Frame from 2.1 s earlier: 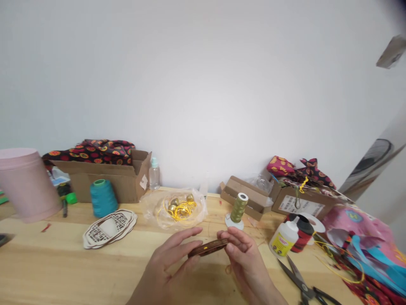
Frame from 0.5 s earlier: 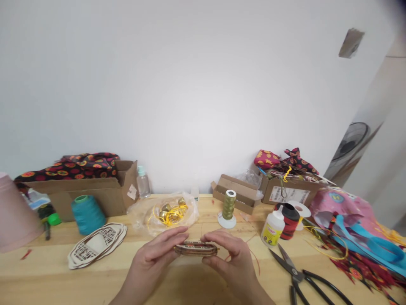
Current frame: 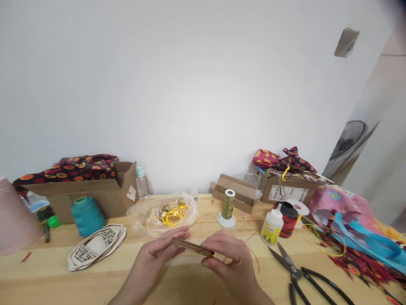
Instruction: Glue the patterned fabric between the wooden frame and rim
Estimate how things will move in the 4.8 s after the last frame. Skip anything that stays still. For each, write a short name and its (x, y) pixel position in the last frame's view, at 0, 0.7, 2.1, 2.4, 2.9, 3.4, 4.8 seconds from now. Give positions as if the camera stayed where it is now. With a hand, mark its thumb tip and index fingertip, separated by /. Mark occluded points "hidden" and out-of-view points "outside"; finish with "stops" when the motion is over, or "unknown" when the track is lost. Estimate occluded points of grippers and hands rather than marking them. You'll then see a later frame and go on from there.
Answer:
wooden frame with patterned fabric: (193, 247) (195, 255) (201, 262) (202, 262) (199, 262) (195, 232) (195, 234)
left hand: (181, 241)/(188, 234) (188, 246)/(195, 245) (193, 264)/(199, 259) (193, 264)/(200, 256) (193, 260)/(198, 245) (179, 240)/(189, 224) (171, 233)/(173, 223)
right hand: (200, 261)/(199, 249) (193, 281)/(194, 258) (199, 263)/(195, 255) (197, 266)/(195, 255) (205, 247)/(197, 245) (208, 237)/(204, 237) (210, 236)/(206, 232)

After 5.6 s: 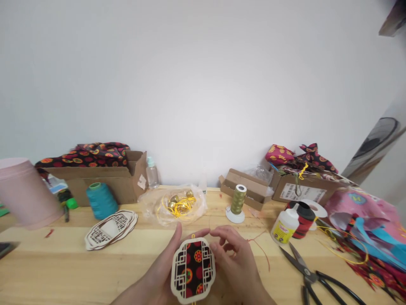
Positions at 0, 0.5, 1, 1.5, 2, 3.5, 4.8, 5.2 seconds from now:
wooden frame with patterned fabric: (193, 270) (199, 285) (196, 282) (198, 284) (197, 284) (197, 286) (193, 276) (195, 269)
left hand: (187, 225)/(208, 230) (195, 235)/(219, 259) (190, 232)/(217, 247) (194, 233)/(218, 264) (194, 233)/(219, 256) (193, 231)/(219, 264) (196, 270)/(212, 242) outside/(216, 247)
right hand: (212, 241)/(208, 236) (209, 249)/(201, 252) (222, 235)/(221, 248) (208, 249)/(200, 252) (209, 246)/(202, 253) (212, 243)/(212, 256) (226, 235)/(233, 257) (221, 236)/(222, 247)

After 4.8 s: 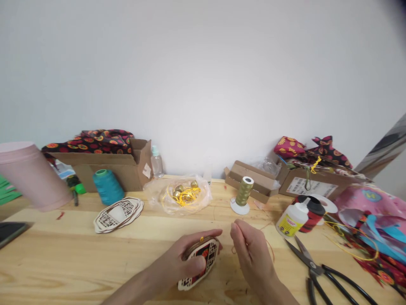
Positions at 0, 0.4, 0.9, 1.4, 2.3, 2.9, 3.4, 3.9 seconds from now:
wooden frame with patterned fabric: (199, 263) (200, 257) (200, 261) (200, 259) (207, 245) (209, 240) (209, 242) (206, 244)
left hand: (202, 258)/(217, 232) (212, 296)/(222, 236) (212, 298)/(219, 234) (209, 285)/(213, 225) (204, 251)/(213, 238) (199, 245)/(209, 241) (203, 246)/(210, 241) (204, 246)/(210, 240)
right hand: (233, 225)/(239, 247) (227, 226)/(228, 237) (239, 223)/(239, 246) (212, 256)/(210, 245) (217, 246)/(219, 239) (218, 246)/(220, 241) (218, 244)/(219, 235) (225, 255)/(215, 248)

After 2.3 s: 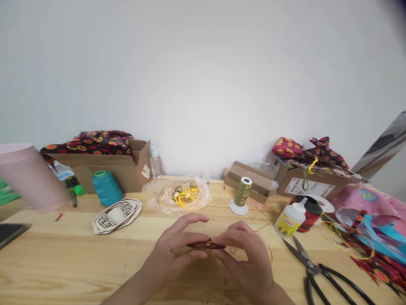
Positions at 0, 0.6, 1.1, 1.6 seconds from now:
right hand: (216, 245)/(218, 238) (216, 246)/(218, 240) (217, 243)/(218, 235) (223, 254)/(214, 247)

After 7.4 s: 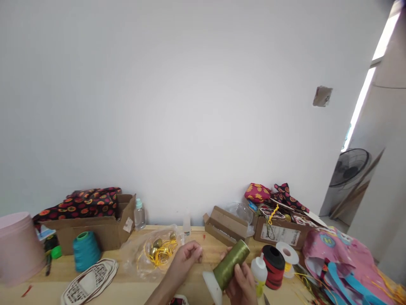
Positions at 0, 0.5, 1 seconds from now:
olive green thread spool: (228, 269) (224, 279) (223, 279)
left hand: (203, 245)/(199, 259) (204, 261)/(197, 273) (206, 275)/(198, 293)
right hand: (235, 264)/(227, 254) (234, 268)/(222, 258) (230, 271)/(223, 260)

